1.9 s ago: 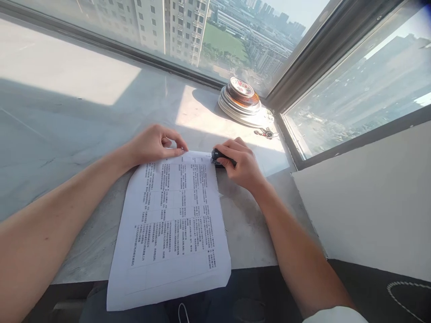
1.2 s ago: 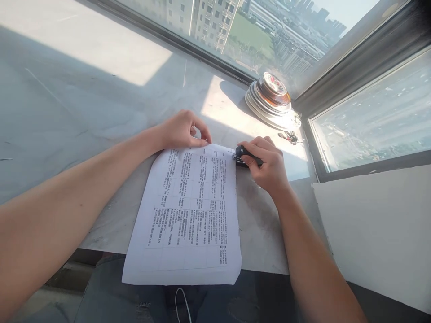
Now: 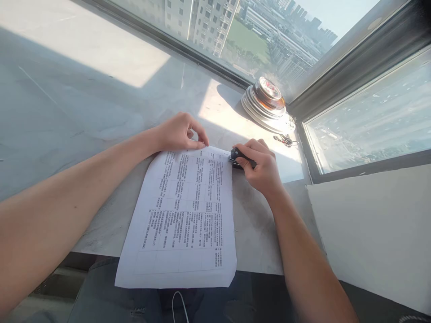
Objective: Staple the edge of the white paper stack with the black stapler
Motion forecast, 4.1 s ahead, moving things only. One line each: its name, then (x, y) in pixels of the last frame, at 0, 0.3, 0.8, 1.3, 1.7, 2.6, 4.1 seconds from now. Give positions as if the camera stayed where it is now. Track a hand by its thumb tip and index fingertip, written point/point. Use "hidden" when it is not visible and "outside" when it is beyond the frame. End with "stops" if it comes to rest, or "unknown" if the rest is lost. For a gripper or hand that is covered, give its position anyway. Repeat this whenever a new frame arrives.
black stapler: (241, 158) (242, 158) (242, 159) (240, 159) (232, 157) (247, 147) (249, 140)
left hand: (207, 149)/(208, 148) (207, 150)/(208, 148) (207, 150)/(208, 148) (206, 149)/(208, 148) (206, 148)/(207, 148) (206, 146)/(211, 147) (211, 156)/(214, 155)
right hand: (241, 157)/(231, 155) (241, 157)/(231, 155) (241, 158)/(231, 155) (240, 158)/(231, 156) (235, 159)/(228, 160) (250, 142)/(244, 141) (247, 137)/(248, 133)

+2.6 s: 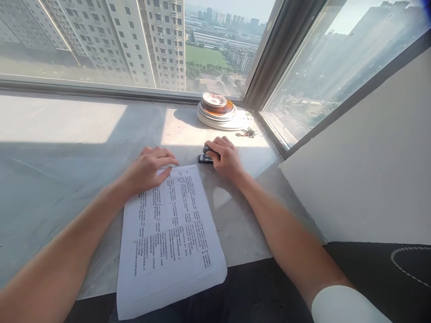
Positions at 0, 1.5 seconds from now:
left hand: (172, 169)/(179, 168) (179, 175)/(184, 173)

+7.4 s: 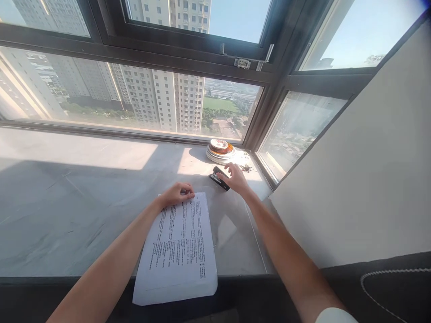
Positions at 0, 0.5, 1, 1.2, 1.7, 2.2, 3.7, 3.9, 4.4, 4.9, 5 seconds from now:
black stapler: (220, 178) (219, 177) (220, 177) (221, 178) (220, 178) (201, 180) (215, 185) (218, 185) (201, 192) (168, 220) (185, 225)
white printed paper stack: (178, 247) (179, 242) (179, 235) (179, 229) (179, 228) (179, 230) (179, 230) (179, 230) (179, 230) (179, 230) (204, 231)
left hand: (196, 196)/(194, 200) (195, 197)/(197, 197) (197, 200)/(198, 193) (194, 192)/(196, 189) (194, 188)/(197, 186) (187, 172)/(189, 170) (192, 176)/(193, 177) (194, 181)/(195, 179) (191, 185)/(190, 179) (139, 164)/(140, 177) (144, 165)/(144, 176)
right hand: (218, 173)/(225, 171) (220, 180)/(219, 173) (229, 171)/(225, 177) (230, 170)/(228, 177) (220, 176)/(219, 175) (208, 187)/(197, 185) (210, 187)/(208, 181) (212, 188)/(211, 181) (200, 196)/(199, 186) (190, 212)/(191, 200) (210, 209)/(210, 201)

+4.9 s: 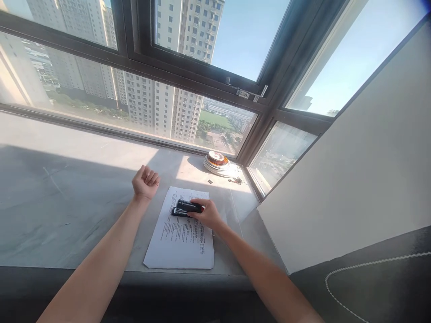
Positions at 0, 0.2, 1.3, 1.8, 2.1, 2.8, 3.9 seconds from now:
black stapler: (188, 208) (200, 212) (192, 219) (192, 219) (192, 219) (211, 203) (212, 192)
white printed paper stack: (182, 230) (201, 231) (165, 233) (176, 233) (184, 230) (183, 231) (192, 226)
right hand: (188, 214)/(188, 203) (206, 213)/(205, 206) (168, 188)/(174, 178) (176, 189)/(173, 178) (184, 188)/(182, 177) (190, 216)/(187, 204) (193, 202)/(195, 198)

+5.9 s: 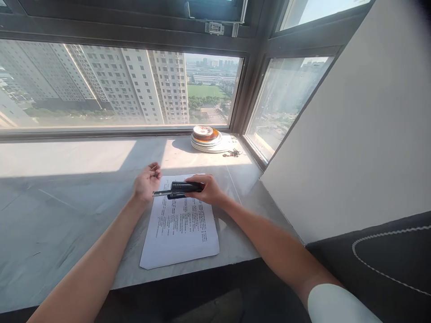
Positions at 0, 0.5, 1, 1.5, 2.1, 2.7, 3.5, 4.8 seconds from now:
black stapler: (185, 189) (178, 205) stops
left hand: (157, 170)/(156, 164) (148, 159)/(148, 159) unknown
right hand: (185, 194)/(183, 184) (186, 182)/(182, 182) (175, 198)/(170, 204) (177, 197)/(170, 198) (179, 194)/(173, 196) (177, 194)/(173, 194) stops

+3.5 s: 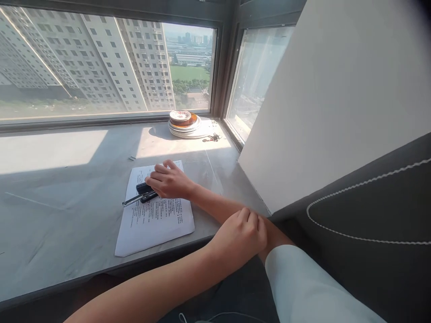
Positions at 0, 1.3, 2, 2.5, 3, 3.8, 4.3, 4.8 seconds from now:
left hand: (246, 223)/(251, 233) (253, 236)/(257, 245) (237, 220)/(249, 219) (266, 253)/(274, 254) (144, 191)/(137, 189) (101, 160)/(102, 161) (130, 166)/(138, 162) (135, 161)/(138, 160)
right hand: (153, 182)/(150, 182) (154, 180)/(150, 180) (155, 181)/(151, 181) (154, 181)/(151, 181) (152, 183)/(143, 175) (176, 153)/(179, 157) (187, 150)/(188, 144) (159, 192)/(156, 184)

